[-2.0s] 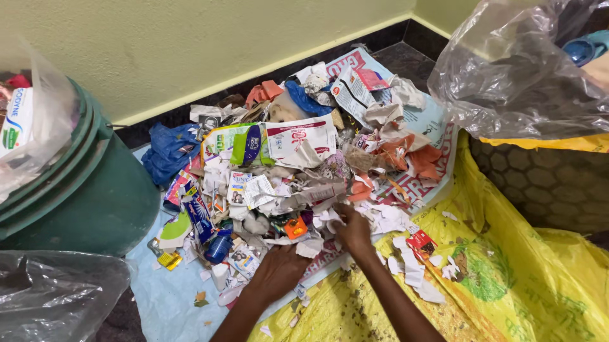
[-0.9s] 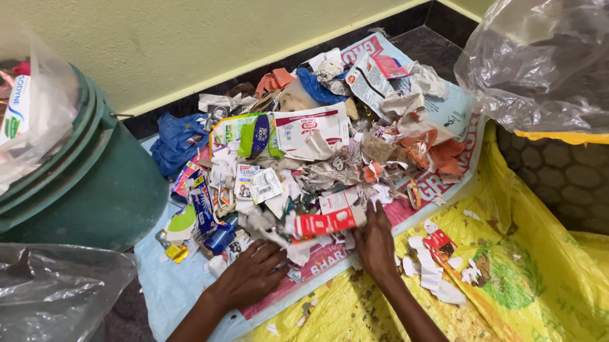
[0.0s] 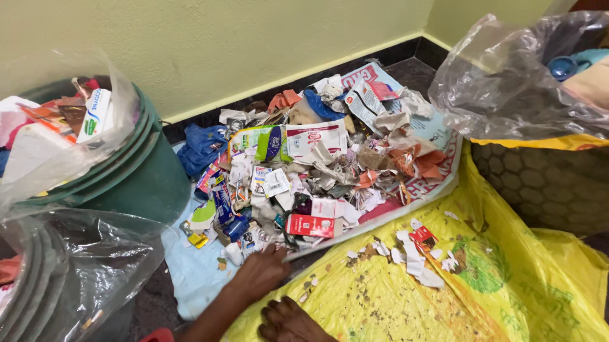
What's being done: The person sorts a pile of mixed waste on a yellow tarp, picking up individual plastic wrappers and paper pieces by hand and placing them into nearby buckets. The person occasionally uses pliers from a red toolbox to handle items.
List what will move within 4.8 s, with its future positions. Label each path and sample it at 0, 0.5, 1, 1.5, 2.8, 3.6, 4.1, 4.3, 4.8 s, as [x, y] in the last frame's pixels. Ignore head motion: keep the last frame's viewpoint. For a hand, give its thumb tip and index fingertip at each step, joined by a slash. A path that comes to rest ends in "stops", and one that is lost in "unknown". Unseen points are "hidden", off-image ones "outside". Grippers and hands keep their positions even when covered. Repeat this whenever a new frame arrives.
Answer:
red and white carton: [315, 222] [315, 222] [315, 222] [315, 222] [187, 174] [40, 273] outside stops
left hand: [278, 272]/[278, 270] [276, 308]/[271, 286] [264, 295]/[271, 293] [269, 247]/[268, 237] [183, 242]/[150, 220] outside [31, 277]/[32, 266] [159, 236]/[161, 226] [228, 269]/[225, 257]
right hand: [273, 339]/[271, 329] [319, 306]/[316, 303] [352, 297]/[349, 283] [371, 212]/[370, 209] [212, 187]/[212, 166] outside [153, 243]/[152, 231] [238, 212]/[234, 205] [258, 238]/[253, 234]

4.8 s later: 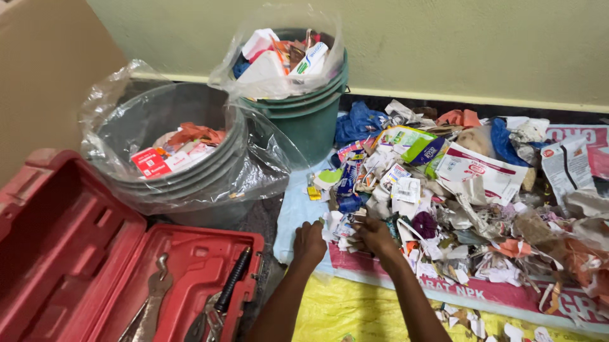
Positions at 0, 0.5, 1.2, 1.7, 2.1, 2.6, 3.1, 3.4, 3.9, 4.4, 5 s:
white plastic spoon: hidden [334, 209] [200, 135] hidden hidden hidden hidden hidden hidden hidden hidden
small white plastic bottle: hidden hidden hidden hidden hidden [339, 219] [340, 167] [269, 118] [204, 142] [208, 148] [208, 148]
left hand: [318, 237]/[321, 227] [325, 203]/[326, 199] [216, 147]/[214, 139] [187, 140]/[197, 140] [321, 194]/[327, 199] [335, 231]/[340, 218] [329, 200]/[330, 171] [250, 174]/[233, 131] [194, 174]/[172, 142] [338, 208]/[344, 191] [349, 226]/[345, 201]
right hand: [356, 230]/[353, 223] [348, 224]/[350, 223] [213, 161]/[220, 157] [231, 174]/[230, 165] [353, 205]/[349, 201] [343, 223]/[341, 215] [343, 186]/[344, 168] [254, 146]/[254, 120] [265, 166]/[267, 148] [368, 209]/[366, 202] [357, 227]/[355, 219]

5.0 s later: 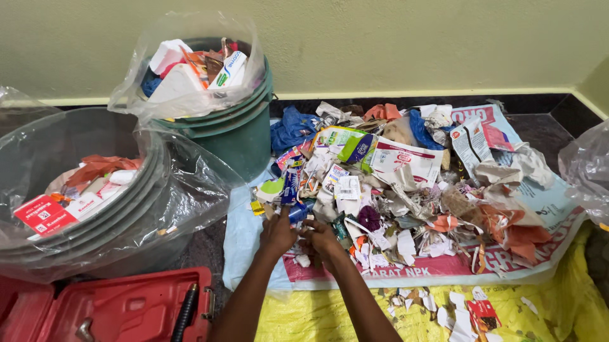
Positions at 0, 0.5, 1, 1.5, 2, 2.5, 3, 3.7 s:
blue plastic bottle: [298, 213] [308, 233] [341, 222] [537, 177] outside outside outside outside
left hand: [294, 230]/[287, 206] [306, 228]/[301, 224] [338, 217]/[335, 215] outside/[597, 199] outside outside outside [391, 325]/[376, 291]
right hand: [302, 230]/[299, 222] [310, 226]/[315, 222] [344, 211]/[344, 224] outside/[585, 191] outside outside outside outside/[516, 339]

